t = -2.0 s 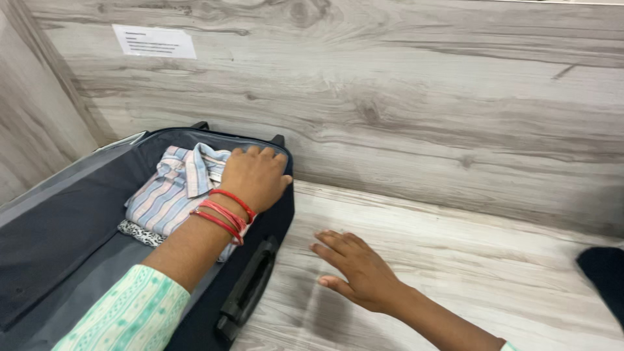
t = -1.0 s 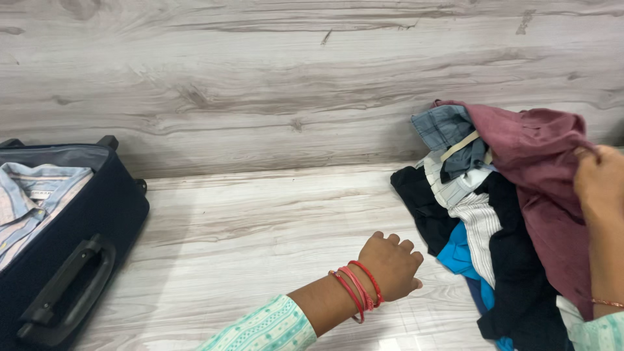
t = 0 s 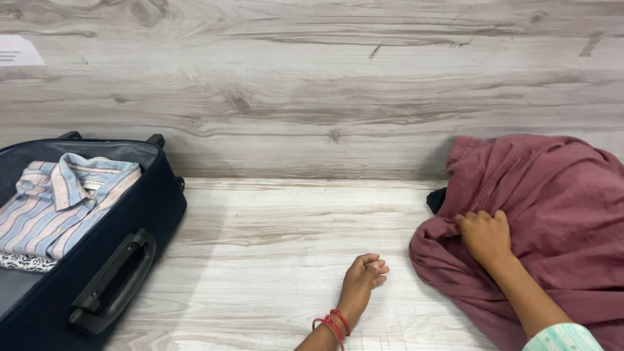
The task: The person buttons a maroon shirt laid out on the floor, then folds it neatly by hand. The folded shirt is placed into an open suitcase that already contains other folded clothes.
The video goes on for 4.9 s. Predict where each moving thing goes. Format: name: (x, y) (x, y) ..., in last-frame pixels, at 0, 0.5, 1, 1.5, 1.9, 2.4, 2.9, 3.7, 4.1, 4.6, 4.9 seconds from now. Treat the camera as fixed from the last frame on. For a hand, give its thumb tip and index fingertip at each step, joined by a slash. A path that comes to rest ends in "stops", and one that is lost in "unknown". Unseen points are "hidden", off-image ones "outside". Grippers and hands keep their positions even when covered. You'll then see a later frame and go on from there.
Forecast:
maroon button-up shirt: (536, 229) (451, 294) (381, 320) (384, 308) (381, 297) (384, 323) (340, 331) (306, 184) (301, 199) (300, 284) (306, 289)
left hand: (375, 262)/(380, 258) (328, 259)/(353, 257) (308, 257)/(309, 239) (267, 212)/(271, 206) (240, 221)/(239, 214) (333, 220)/(326, 225) (348, 221)/(368, 217) (101, 44)/(90, 47) outside (304, 222)/(283, 208) (316, 267)/(296, 244)
right hand: (464, 226)/(454, 214) outside/(285, 334) (355, 271)/(355, 267) (400, 214)/(403, 206) (409, 206)/(409, 205) (327, 246)/(317, 236) (360, 278)/(318, 244) (432, 76)/(439, 60) (417, 78)/(427, 61) (306, 224)/(323, 194) (317, 258)/(318, 235)

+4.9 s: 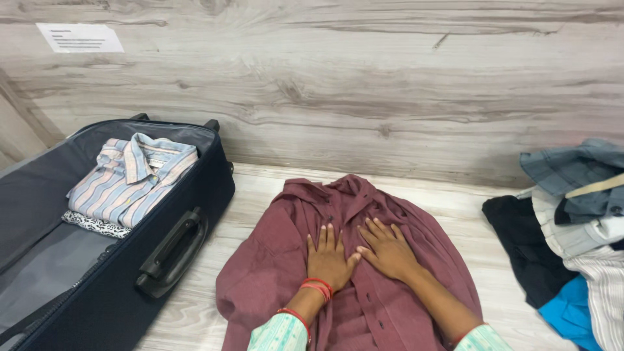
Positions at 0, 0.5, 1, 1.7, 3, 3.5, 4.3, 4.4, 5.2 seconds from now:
maroon button-up shirt: (349, 278) (363, 278) (365, 267) (370, 274) stops
left hand: (359, 257)/(340, 232) (332, 217)/(337, 213) (332, 212)/(329, 208) (339, 217)/(330, 222) (351, 217)/(347, 214) (351, 220)/(348, 220) (349, 217)/(348, 214) (348, 217)/(348, 214) (346, 216)/(340, 214)
right hand: (360, 249)/(362, 225) (393, 192)/(395, 198) (391, 207)/(396, 198) (359, 223)/(361, 230) (366, 215)/(368, 209) (359, 224)/(360, 220) (358, 221)/(355, 220) (357, 221)/(356, 219) (353, 221)/(355, 215)

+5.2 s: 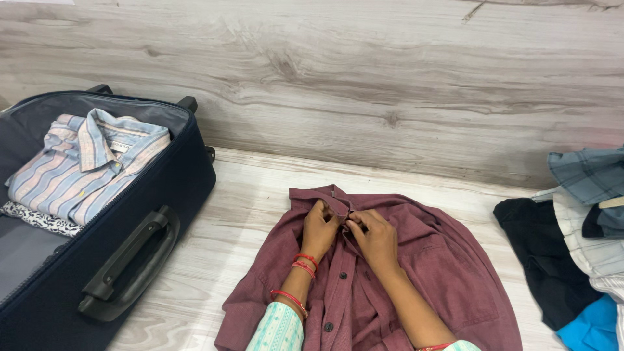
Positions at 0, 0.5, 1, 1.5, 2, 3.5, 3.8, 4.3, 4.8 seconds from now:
maroon button-up shirt: (366, 280) (365, 281) (366, 284) (355, 279) (370, 264) (357, 271) stops
left hand: (341, 213)/(334, 211) (344, 216)/(337, 210) (348, 219)/(353, 215) (283, 173)/(282, 167) (254, 138)/(251, 131) (333, 217)/(328, 217) (343, 222)/(339, 220) (339, 227)/(337, 222) (337, 229)/(336, 223)
right hand: (350, 221)/(352, 214) (352, 220)/(354, 214) (359, 218)/(354, 218) (327, 227)/(329, 211) (555, 227)/(550, 194) (351, 221)/(354, 217) (350, 226)/(353, 222) (346, 227)/(349, 224) (346, 228)/(346, 226)

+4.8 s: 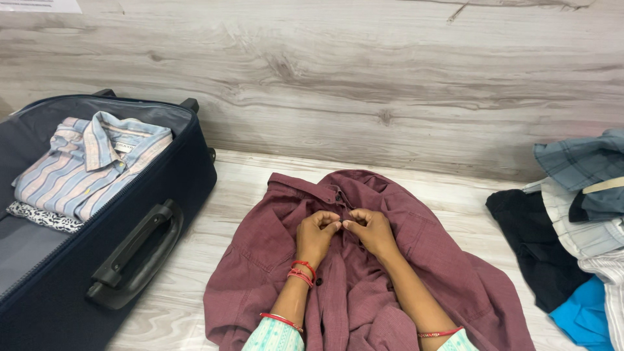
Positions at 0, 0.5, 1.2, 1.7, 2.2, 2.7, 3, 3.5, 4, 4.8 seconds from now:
left hand: (337, 224)/(337, 218) (337, 222)/(333, 221) (334, 220)/(329, 217) (340, 224)/(345, 220) (296, 182)/(296, 173) (316, 224)/(312, 222) (325, 242)/(317, 236) (341, 215)/(336, 215) (340, 217)/(338, 217) (335, 229)/(338, 227)
right hand: (346, 223)/(346, 221) (347, 223)/(346, 225) (339, 230)/(344, 222) (349, 213)/(345, 214) (376, 234)/(372, 217) (358, 241)/(361, 227) (350, 235)/(355, 229) (359, 225)/(359, 223) (354, 218)/(354, 221) (347, 227)/(343, 231)

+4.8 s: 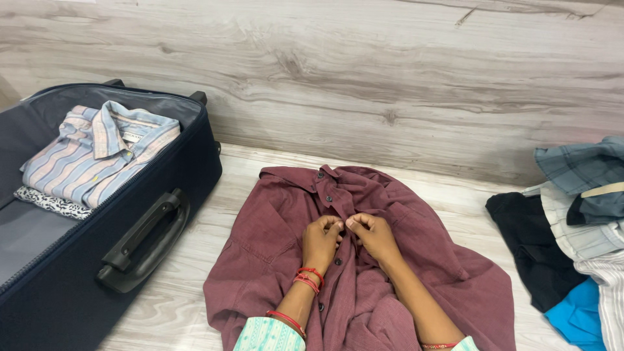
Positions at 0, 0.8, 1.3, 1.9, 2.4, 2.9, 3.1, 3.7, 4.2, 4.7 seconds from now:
maroon button-up shirt: (354, 263) (355, 264) (355, 265) (358, 265) (348, 268) (346, 268) (346, 267) (348, 267) (342, 247) (338, 239)
left hand: (339, 223)/(341, 222) (342, 221)/(340, 231) (339, 222)/(330, 213) (329, 214)/(336, 205) (277, 176)/(275, 163) (328, 221)/(320, 226) (340, 264)/(326, 263) (334, 251)/(333, 253) (330, 213)/(327, 213) (325, 197)/(324, 197)
right hand: (350, 222)/(346, 226) (347, 227)/(350, 224) (347, 221)/(346, 218) (343, 245)/(345, 217) (436, 213)/(426, 197) (343, 250)/(352, 239) (353, 252)/(354, 230) (341, 255)/(347, 256) (338, 215)/(340, 210) (337, 197)/(342, 195)

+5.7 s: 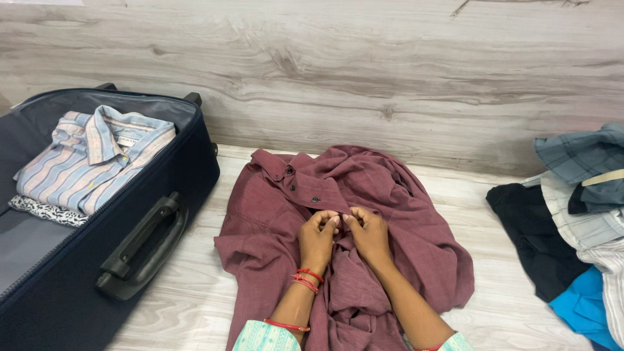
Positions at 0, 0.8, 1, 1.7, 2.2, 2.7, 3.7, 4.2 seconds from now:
left hand: (336, 218)/(337, 216) (336, 216)/(338, 213) (341, 216)/(340, 215) (334, 216)/(325, 208) (309, 184)/(314, 190) (281, 157)/(290, 161) (309, 164)/(321, 169) (324, 206)/(326, 192)
right hand: (347, 216)/(344, 213) (343, 219)/(342, 219) (342, 220)/(346, 219) (351, 213)/(348, 216) (328, 227)/(338, 208) (389, 190)/(398, 172) (357, 213)/(360, 178) (336, 220)/(343, 216)

